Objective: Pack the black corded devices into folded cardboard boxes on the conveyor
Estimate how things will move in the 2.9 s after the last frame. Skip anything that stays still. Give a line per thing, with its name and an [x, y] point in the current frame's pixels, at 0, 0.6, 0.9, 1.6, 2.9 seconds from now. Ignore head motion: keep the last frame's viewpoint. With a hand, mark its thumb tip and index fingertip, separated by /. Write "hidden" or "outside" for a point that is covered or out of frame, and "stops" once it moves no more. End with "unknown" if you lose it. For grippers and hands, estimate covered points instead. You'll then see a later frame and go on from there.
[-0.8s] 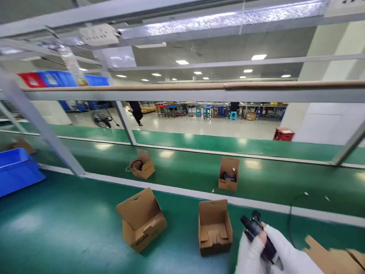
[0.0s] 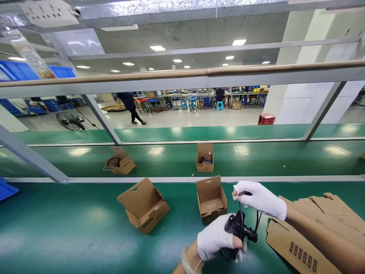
brown cardboard box: [212, 201] [212, 201] [212, 201] [212, 201] [211, 189]
black corded device: [238, 228] [196, 195] [207, 203] [206, 223] [209, 191]
left hand: [242, 245]/[248, 236] [194, 190]/[199, 185] unknown
right hand: [237, 196]/[234, 198] [243, 247]/[234, 247] [240, 243]/[234, 246] [236, 227]/[225, 234] [234, 189]/[235, 190]

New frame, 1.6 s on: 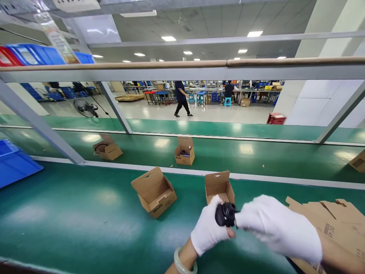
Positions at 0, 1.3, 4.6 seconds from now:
brown cardboard box: [220, 190] [219, 183] [172, 151]
black corded device: [226, 215] [220, 185] [170, 152]
brown cardboard box: [336, 227] [336, 227] [245, 249]
left hand: [236, 234]/[225, 206] [217, 198]/[221, 198] outside/[243, 252]
right hand: [248, 222]/[237, 228] [244, 186]/[243, 187] unknown

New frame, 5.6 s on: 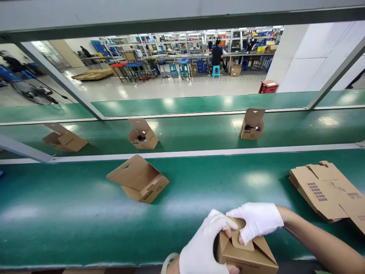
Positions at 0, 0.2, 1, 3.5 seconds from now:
brown cardboard box: [246, 250] [245, 249] [228, 196] hidden
left hand: outside/[229, 238] [238, 270]/[230, 235] [225, 232]/[208, 181] unknown
right hand: [241, 247]/[233, 234] [239, 235]/[235, 226] [246, 200]/[236, 200] [311, 162]/[310, 165]

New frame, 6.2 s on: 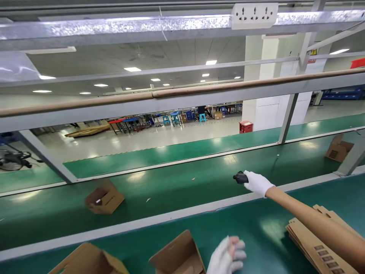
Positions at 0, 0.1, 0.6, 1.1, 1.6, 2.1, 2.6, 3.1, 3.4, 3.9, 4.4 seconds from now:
brown cardboard box: [180, 258] [180, 258] [180, 258] [180, 258] [180, 258] [180, 258] [180, 258] outside outside [184, 231] [196, 182]
black corded device: [241, 178] [236, 189] outside [139, 268] outside outside outside outside outside [177, 242] [199, 188]
brown cardboard box: [325, 245] [325, 245] [325, 245] [325, 245] [325, 245] [325, 245] [325, 245] [325, 245] [325, 245] [325, 245] [352, 268]
right hand: [247, 185]/[245, 178] [244, 194]/[239, 184] [241, 248]/[230, 254] outside unknown

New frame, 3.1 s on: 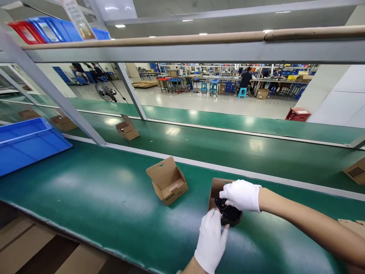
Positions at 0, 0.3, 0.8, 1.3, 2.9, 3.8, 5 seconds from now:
brown cardboard box: [222, 200] [226, 199] [235, 179] [245, 150] [182, 134] stops
black corded device: [228, 211] [225, 206] [236, 184] [248, 155] [181, 135] stops
brown cardboard box: [352, 227] [352, 227] [352, 227] outside [266, 261] outside [246, 219]
left hand: [222, 224]/[219, 211] [219, 224]/[222, 217] [228, 193]/[231, 192] [246, 162]/[245, 154] outside/[259, 245] outside/[256, 265] [235, 250]/[222, 195]
right hand: [227, 203]/[226, 201] [222, 204]/[222, 202] [292, 192]/[282, 188] outside outside outside/[257, 249] [267, 228]/[255, 224]

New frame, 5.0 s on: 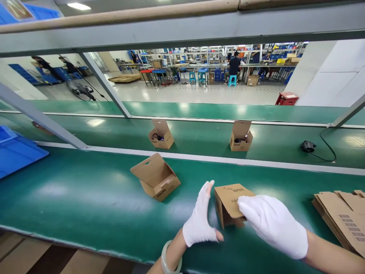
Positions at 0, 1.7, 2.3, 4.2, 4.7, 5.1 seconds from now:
brown cardboard box: [234, 204] [205, 181] [205, 181] [205, 181] [205, 180] [209, 182]
black corded device: [308, 146] [265, 145] [282, 197] [242, 207] [198, 181] [201, 188]
left hand: [224, 233]/[211, 184] [239, 183]/[236, 176] [263, 200]/[260, 194] [237, 220]/[233, 190] [214, 207]/[206, 191] [205, 202]/[208, 191]
right hand: [251, 210]/[241, 208] [265, 155]/[265, 142] [284, 184]/[273, 184] [248, 196]/[236, 196] [209, 175]/[204, 172] [209, 188]/[203, 186]

